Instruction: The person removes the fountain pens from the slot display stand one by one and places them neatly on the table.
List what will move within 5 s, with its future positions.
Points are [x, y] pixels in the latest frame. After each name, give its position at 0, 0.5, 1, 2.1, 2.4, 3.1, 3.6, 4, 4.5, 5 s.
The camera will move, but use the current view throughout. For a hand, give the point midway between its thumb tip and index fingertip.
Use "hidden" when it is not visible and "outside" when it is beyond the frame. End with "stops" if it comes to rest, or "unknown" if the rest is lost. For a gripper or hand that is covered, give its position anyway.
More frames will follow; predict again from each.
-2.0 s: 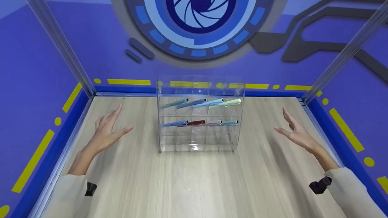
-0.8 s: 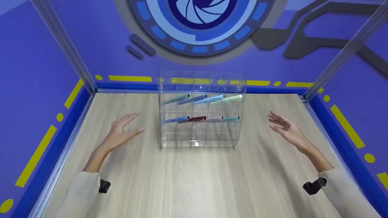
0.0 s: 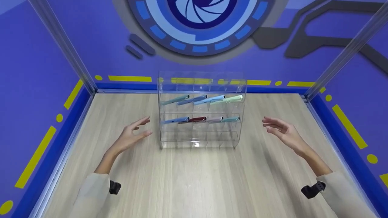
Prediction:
teal fountain pen: [228, 120] [228, 120] [228, 120] [228, 120] [228, 120] [228, 120] [228, 120] [230, 119] [237, 118] [245, 118]
left hand: [152, 126] [159, 131] [163, 131] [163, 128] stops
right hand: [268, 127] [262, 128] [258, 129] [245, 123] [243, 121] [236, 121] [232, 122] [235, 121] [243, 118] [252, 116]

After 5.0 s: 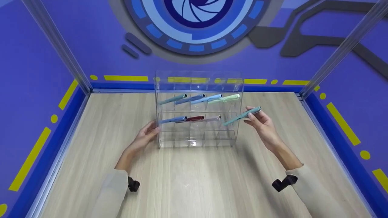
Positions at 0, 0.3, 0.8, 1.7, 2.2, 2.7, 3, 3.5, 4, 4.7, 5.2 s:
teal fountain pen: [242, 116] [247, 121] [252, 125] [258, 134] [253, 143] [249, 149] [247, 152] [244, 153] stops
right hand: [249, 114] [251, 116] [255, 117] [259, 126] [254, 134] [250, 141] [247, 144] [243, 147] [242, 146] [245, 143] [246, 138]

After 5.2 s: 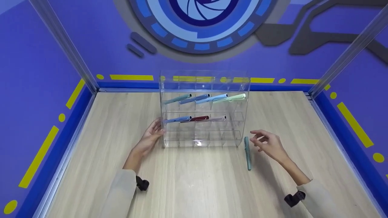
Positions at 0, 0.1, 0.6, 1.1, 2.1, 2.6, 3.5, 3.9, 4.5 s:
pale pink fountain pen: [214, 119] [214, 119] [214, 119] [214, 119] [214, 119] [214, 119] [230, 117] [237, 117] [244, 122]
right hand: [252, 139] [252, 137] [246, 133] [238, 127] [222, 123] [217, 121] [236, 117] [244, 116] [249, 117]

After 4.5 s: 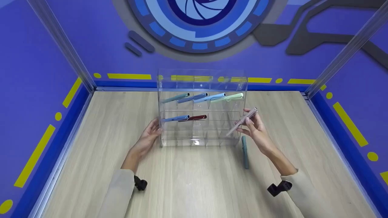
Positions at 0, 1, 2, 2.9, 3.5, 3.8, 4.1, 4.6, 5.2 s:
pale pink fountain pen: [242, 122] [257, 131] [258, 139] [254, 150] stops
right hand: [246, 116] [259, 126] [260, 134] [256, 145] [255, 147] [254, 147] [257, 146] [255, 142] [246, 139]

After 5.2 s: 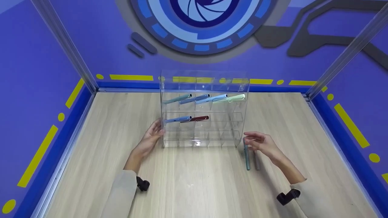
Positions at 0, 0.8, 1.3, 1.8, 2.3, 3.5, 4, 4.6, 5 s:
dark red fountain pen: [198, 119] [198, 119] [198, 119] [198, 119] [198, 119] [202, 118] [206, 116] [215, 113] [223, 116]
right hand: [247, 140] [235, 135] [224, 127] [214, 123] [204, 122] [209, 119] [211, 118] [220, 113] [227, 114]

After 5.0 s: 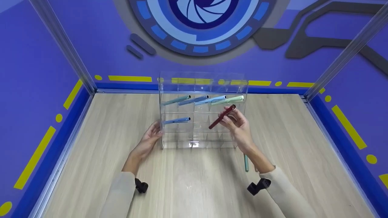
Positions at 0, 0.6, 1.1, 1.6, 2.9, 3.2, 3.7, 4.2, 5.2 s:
dark red fountain pen: [222, 117] [237, 123] [243, 129] [253, 132] [262, 142] [262, 144] [264, 150] [263, 153] [262, 154]
right hand: [226, 116] [239, 120] [245, 125] [256, 128] [264, 138] [264, 140] [264, 146] stops

